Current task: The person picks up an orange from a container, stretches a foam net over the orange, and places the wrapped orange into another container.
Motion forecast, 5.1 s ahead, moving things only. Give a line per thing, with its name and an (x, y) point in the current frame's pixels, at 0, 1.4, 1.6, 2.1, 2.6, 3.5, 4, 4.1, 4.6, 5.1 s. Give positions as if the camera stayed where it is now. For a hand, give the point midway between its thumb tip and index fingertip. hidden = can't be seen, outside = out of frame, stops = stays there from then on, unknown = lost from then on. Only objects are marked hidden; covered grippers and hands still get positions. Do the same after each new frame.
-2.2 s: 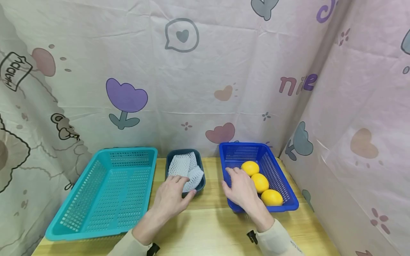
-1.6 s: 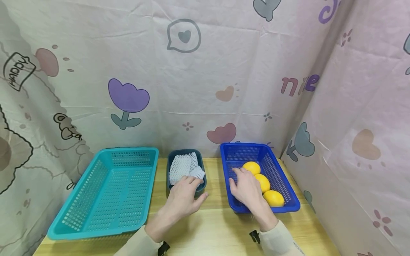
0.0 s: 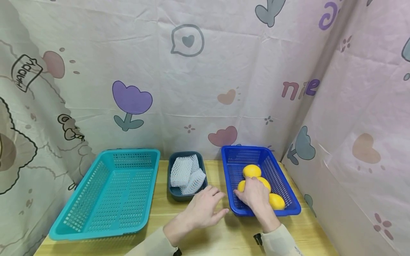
orange: (244, 187) (244, 187) (241, 189) (241, 190) (241, 187) (242, 176) (235, 177) (233, 178) (223, 185) (212, 191)
left hand: (223, 206) (229, 209) (228, 209) (228, 209) (228, 210) (220, 202) (211, 195) (209, 194) (199, 193) (195, 192)
right hand: (238, 190) (238, 188) (236, 189) (238, 192) (237, 187) (236, 175) (228, 177) (226, 178) (214, 185) (204, 193)

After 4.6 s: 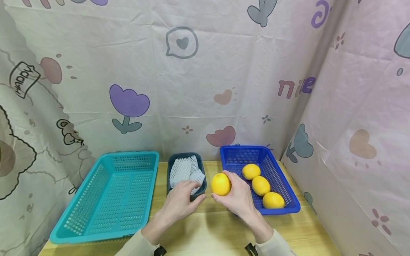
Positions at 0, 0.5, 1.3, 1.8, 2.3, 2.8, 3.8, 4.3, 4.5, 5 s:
orange: (221, 184) (210, 191) (200, 199) (197, 202) (194, 207) (192, 210) stops
left hand: (198, 193) (194, 192) (193, 198) (194, 201) (192, 207) (190, 211) (188, 212) (186, 204) (184, 199) (179, 187)
right hand: (213, 185) (202, 193) (192, 201) (190, 205) (185, 211) (184, 215) stops

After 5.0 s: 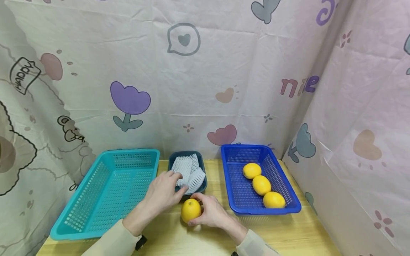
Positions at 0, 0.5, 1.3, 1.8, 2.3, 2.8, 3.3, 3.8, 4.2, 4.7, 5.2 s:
left hand: (179, 186) (185, 180) (184, 178) (182, 180) (182, 179) (181, 180) (181, 183) (179, 181) (178, 178) (178, 175) (176, 174)

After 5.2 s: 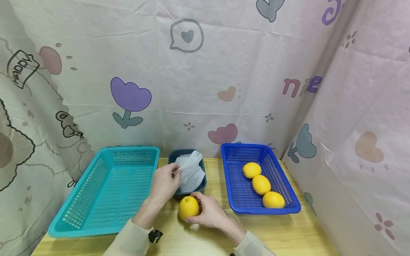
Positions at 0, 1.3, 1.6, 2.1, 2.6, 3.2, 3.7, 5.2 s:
white foam net: (190, 164) (194, 173) (197, 176) (194, 178) (189, 189) (190, 190) (195, 188) (186, 201)
left hand: (176, 172) (178, 183) (179, 186) (183, 190) (186, 194) (184, 192) (178, 188) (174, 190)
right hand: (183, 210) (191, 201) (192, 195) (193, 188) (194, 186) (194, 190) (193, 187) (186, 196)

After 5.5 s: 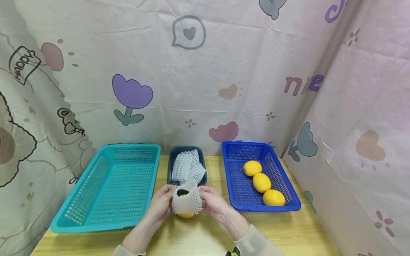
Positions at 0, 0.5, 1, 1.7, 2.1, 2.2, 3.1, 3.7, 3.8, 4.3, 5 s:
orange: (186, 207) (186, 207) (186, 207) (187, 207) (187, 211) (187, 212) (189, 204) (187, 205) (187, 205) (186, 202) (184, 197)

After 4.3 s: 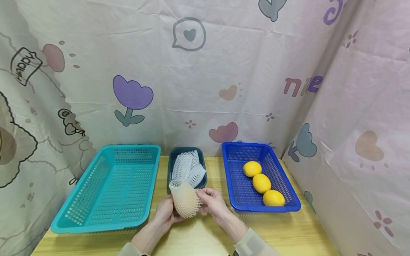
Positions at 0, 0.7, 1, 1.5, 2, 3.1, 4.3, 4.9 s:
orange: (186, 202) (184, 197) (184, 198) (182, 196) (183, 195) (193, 193) (179, 188) (167, 180)
white foam net: (184, 198) (184, 196) (183, 196) (181, 196) (182, 196) (193, 194) (179, 189) (166, 181)
left hand: (173, 194) (169, 190) (170, 192) (168, 192) (170, 195) (188, 193) (176, 188) (161, 181)
right hand: (191, 195) (191, 199) (189, 196) (187, 199) (189, 193) (193, 184) (191, 189) (190, 194)

